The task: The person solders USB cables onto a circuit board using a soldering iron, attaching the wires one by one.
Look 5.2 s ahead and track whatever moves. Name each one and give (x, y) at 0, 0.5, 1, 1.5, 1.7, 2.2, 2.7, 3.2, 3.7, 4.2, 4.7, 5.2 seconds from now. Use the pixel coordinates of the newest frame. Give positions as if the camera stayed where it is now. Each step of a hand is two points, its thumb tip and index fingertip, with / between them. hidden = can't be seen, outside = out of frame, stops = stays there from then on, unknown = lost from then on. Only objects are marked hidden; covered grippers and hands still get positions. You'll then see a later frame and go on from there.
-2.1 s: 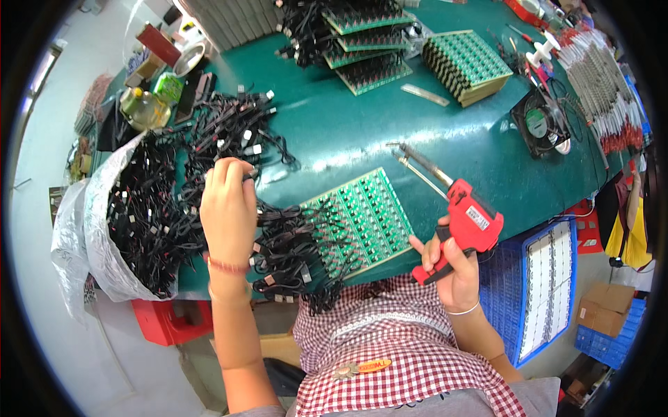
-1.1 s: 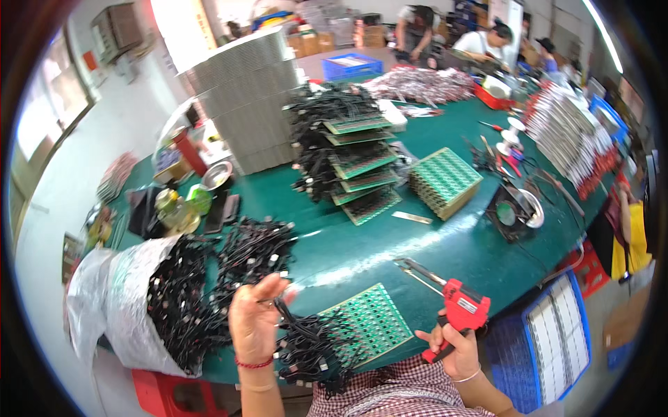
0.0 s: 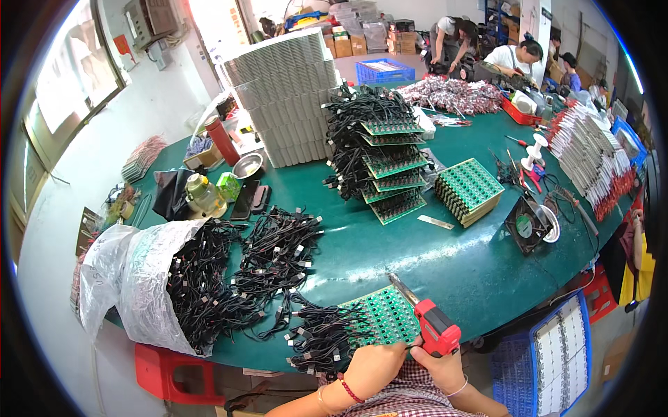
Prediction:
red soldering gun: (436, 328) (441, 330) (446, 305) (438, 309) (438, 304) (438, 315) (440, 309) (456, 297) (460, 319) (459, 332) stops
black bundled USB cable: (407, 348) (407, 350) (402, 338) (402, 346) (402, 347) (400, 348) (401, 343) (364, 296) (373, 298) (381, 300) stops
left hand: (407, 355)/(399, 354) (404, 357)/(400, 352) (392, 342)/(388, 346) (400, 346)/(394, 347) (401, 346)/(394, 350) (397, 347)/(391, 351) (400, 344)/(395, 342) (370, 296)/(367, 294) stops
right hand: (413, 350)/(419, 340) (415, 353)/(421, 345) (416, 337)/(425, 313) (413, 340)/(415, 325) (415, 339)/(418, 317) (409, 348)/(414, 332) (410, 343)/(419, 323) (429, 322)/(435, 302) (443, 338)/(442, 324) (443, 351)/(444, 346) stops

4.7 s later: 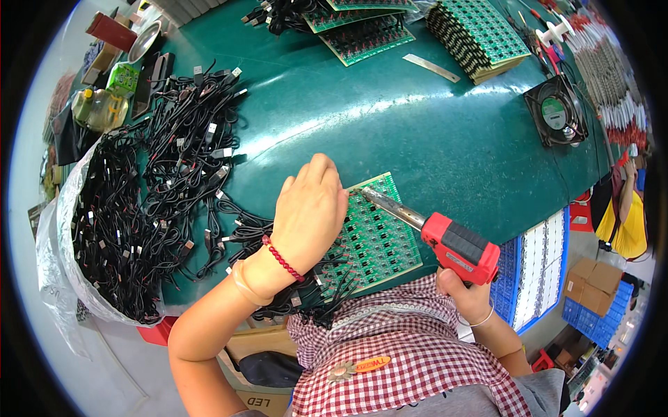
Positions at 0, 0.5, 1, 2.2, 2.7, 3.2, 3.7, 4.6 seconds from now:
red soldering gun: (458, 249) (465, 249) (468, 251) (459, 259) (471, 256) (481, 250) (499, 246) (518, 240)
black bundled USB cable: (351, 192) (352, 192) (353, 192) (355, 197) (356, 195) (330, 204) (303, 214) (303, 214)
right hand: (437, 274)/(440, 261) (441, 276)/(441, 257) (442, 281)/(444, 266) (437, 282)/(441, 273) (446, 281)/(450, 254) (457, 273)/(458, 249) (476, 267)/(471, 241) (497, 258)/(489, 234)

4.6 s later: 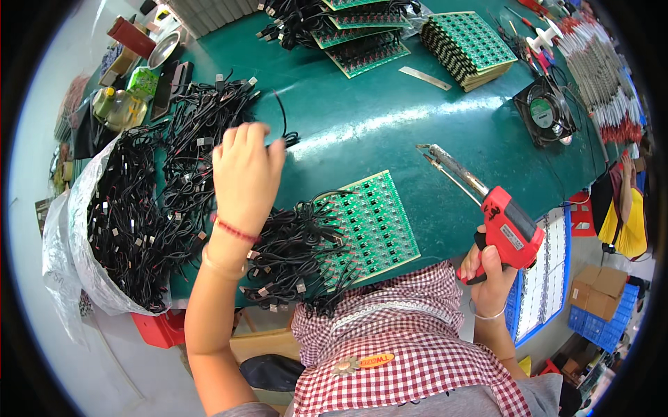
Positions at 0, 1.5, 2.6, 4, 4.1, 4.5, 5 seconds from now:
red soldering gun: (509, 228) (512, 214) (472, 200) (488, 236) (479, 241) (464, 249) (464, 224)
black bundled USB cable: (282, 138) (363, 212) (404, 248) (355, 194) (353, 194) (355, 196) (392, 258)
left hand: (278, 143)/(265, 135) (354, 220)/(346, 215) (398, 252)/(390, 254) (349, 201)/(344, 193) (344, 198)/(340, 191) (346, 198)/(342, 193) (385, 261)/(380, 260)
right hand: (490, 246)/(482, 225) (481, 240)/(485, 213) (419, 249)/(427, 226) (469, 257)/(463, 235) (461, 263)/(457, 241) (443, 272)/(443, 264) (409, 262)/(409, 242)

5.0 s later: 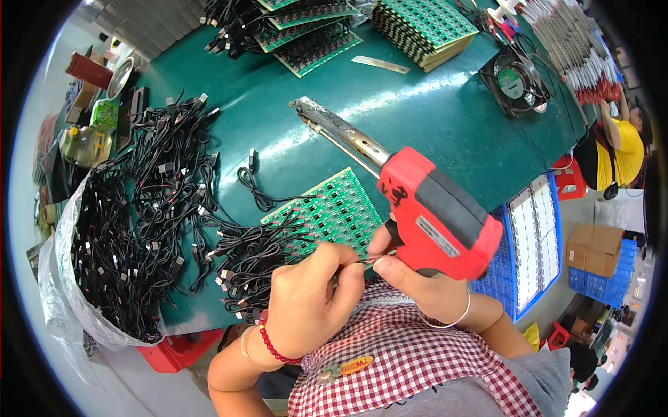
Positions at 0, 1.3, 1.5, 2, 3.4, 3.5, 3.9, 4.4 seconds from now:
red soldering gun: (433, 217) (450, 195) (474, 188) (457, 224) (443, 235) (439, 236) (439, 237) (446, 236)
black bundled USB cable: (360, 262) hidden hidden (249, 207) hidden hidden (253, 210) (254, 211)
left hand: (354, 266)/(349, 266) (331, 223)/(326, 228) (306, 200)/(302, 207) (311, 206)/(308, 204) unknown
right hand: (379, 264)/(376, 243) (402, 233)/(402, 221) (445, 220)/(438, 201) (441, 252)/(436, 236) (423, 267)/(423, 248) (421, 268)/(420, 249) (419, 267)/(419, 251) (424, 266)/(424, 253)

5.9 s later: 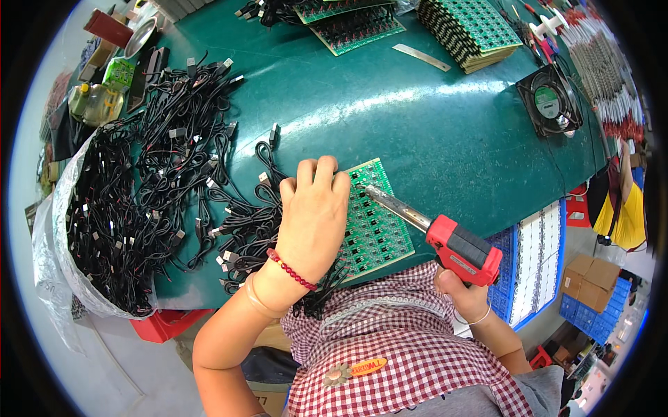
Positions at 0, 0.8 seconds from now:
red soldering gun: (461, 251) (484, 237)
black bundled USB cable: (268, 190) (290, 209)
left hand: (334, 195)/(337, 186) (272, 146)/(261, 127)
right hand: (435, 282)/(437, 265) (457, 260)/(457, 241)

